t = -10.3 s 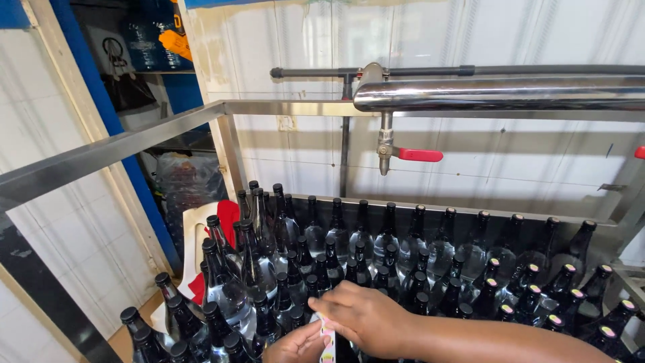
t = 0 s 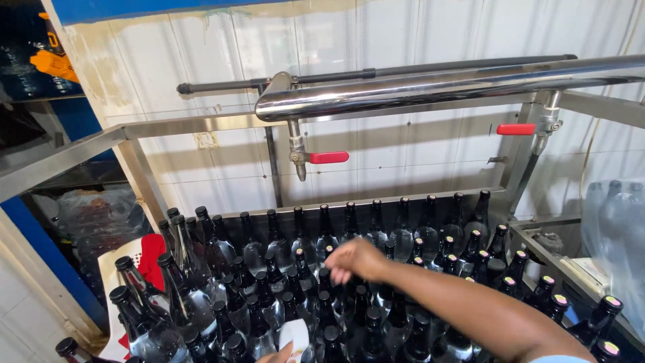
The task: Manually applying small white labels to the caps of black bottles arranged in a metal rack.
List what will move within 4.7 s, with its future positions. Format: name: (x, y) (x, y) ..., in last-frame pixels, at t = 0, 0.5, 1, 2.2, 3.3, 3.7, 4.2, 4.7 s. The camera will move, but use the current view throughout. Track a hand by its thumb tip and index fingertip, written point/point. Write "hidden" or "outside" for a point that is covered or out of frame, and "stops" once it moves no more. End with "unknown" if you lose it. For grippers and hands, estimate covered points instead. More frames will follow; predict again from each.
white strip of labels: hidden hidden (286, 353) (290, 344) (293, 349) (289, 345) (277, 354) (275, 360)
small round label: (324, 272) (361, 244) stops
small round label: hidden hidden hidden (348, 253) (390, 246) stops
right hand: (331, 265)/(327, 268) (374, 260)/(359, 245) (376, 264)/(369, 254) (354, 243)/(347, 255) (415, 260)/(402, 254) (299, 357)/(292, 330) (282, 335)/(271, 340) (279, 347)/(265, 357)

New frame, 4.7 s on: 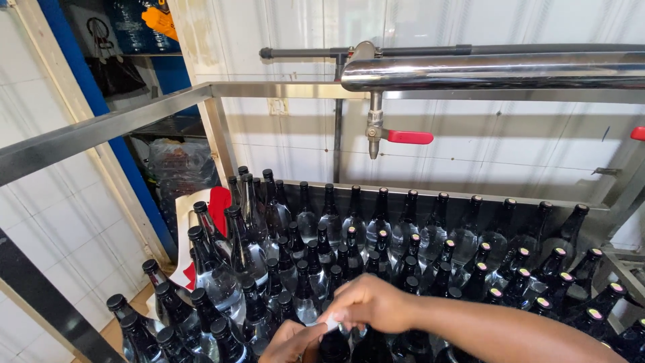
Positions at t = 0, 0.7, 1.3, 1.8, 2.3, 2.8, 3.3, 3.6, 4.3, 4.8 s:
white strip of labels: (324, 325) (308, 321) (308, 325) (301, 315) (311, 333) (320, 315) (325, 310) (330, 306) (345, 308) (343, 310)
small round label: (334, 321) (341, 242) (340, 247) (346, 249) stops
left hand: (324, 328)/(318, 340) (314, 344)/(312, 325) (316, 344)/(312, 334) (311, 332)/(315, 319) (317, 326)/(301, 342) (322, 329)/(321, 316) unknown
right hand: (333, 314)/(319, 320) (373, 265)/(341, 238) (376, 266)/(338, 245) (303, 331)/(297, 312) (317, 308)/(312, 309) (405, 268)/(371, 251) (405, 280)/(380, 250) (346, 301)/(341, 295) (407, 256)/(404, 256) (452, 281)/(410, 257)

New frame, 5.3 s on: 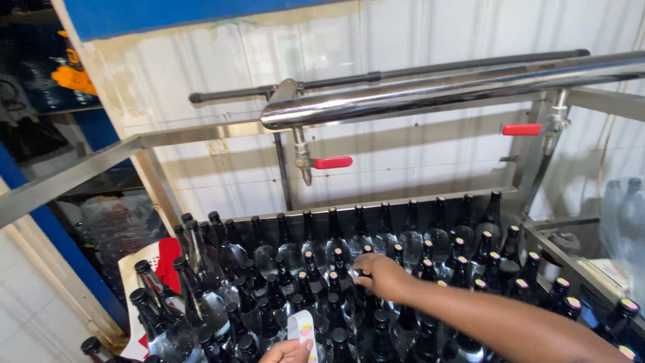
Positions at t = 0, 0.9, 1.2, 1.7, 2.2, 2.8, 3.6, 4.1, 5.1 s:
white strip of labels: (303, 332) (322, 326) (324, 331) (330, 330) (327, 325) (336, 331) (335, 323) (319, 321) (321, 325)
left hand: (312, 345)/(307, 343) (324, 341)/(323, 333) (327, 344)/(323, 336) (334, 344)/(330, 336) (329, 331)/(326, 337) (344, 348)/(355, 329) (338, 339)/(338, 323) (328, 328)/(325, 322) (321, 348)/(321, 329)
right hand: (355, 279)/(351, 268) (380, 268)/(378, 272) (428, 276)/(391, 264) (434, 282)/(391, 264) (403, 277)/(393, 259) (352, 328)/(346, 322) (439, 297)/(398, 289) (408, 298)/(399, 280) (339, 289)/(330, 292)

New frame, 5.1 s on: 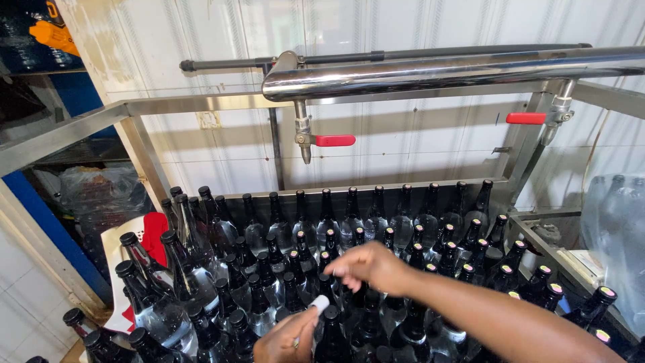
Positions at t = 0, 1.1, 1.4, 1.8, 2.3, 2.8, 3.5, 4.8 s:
white strip of labels: (319, 306) (285, 310) (301, 314) (290, 313) (275, 319) (278, 319) (290, 333) outside
left hand: (318, 328)/(318, 309) (295, 326)/(279, 295) (303, 320)/(299, 304) (298, 324)/(305, 311) (278, 316)/(273, 303) (280, 314)/(273, 300) (288, 320)/(285, 309) (184, 361)/(185, 341)
right hand: (338, 271)/(329, 274) (387, 281)/(369, 264) (310, 317)/(300, 289) (302, 308)/(294, 309) (355, 277)/(323, 273) (362, 283)/(322, 276) (279, 323)/(268, 302) (327, 287)/(287, 273)

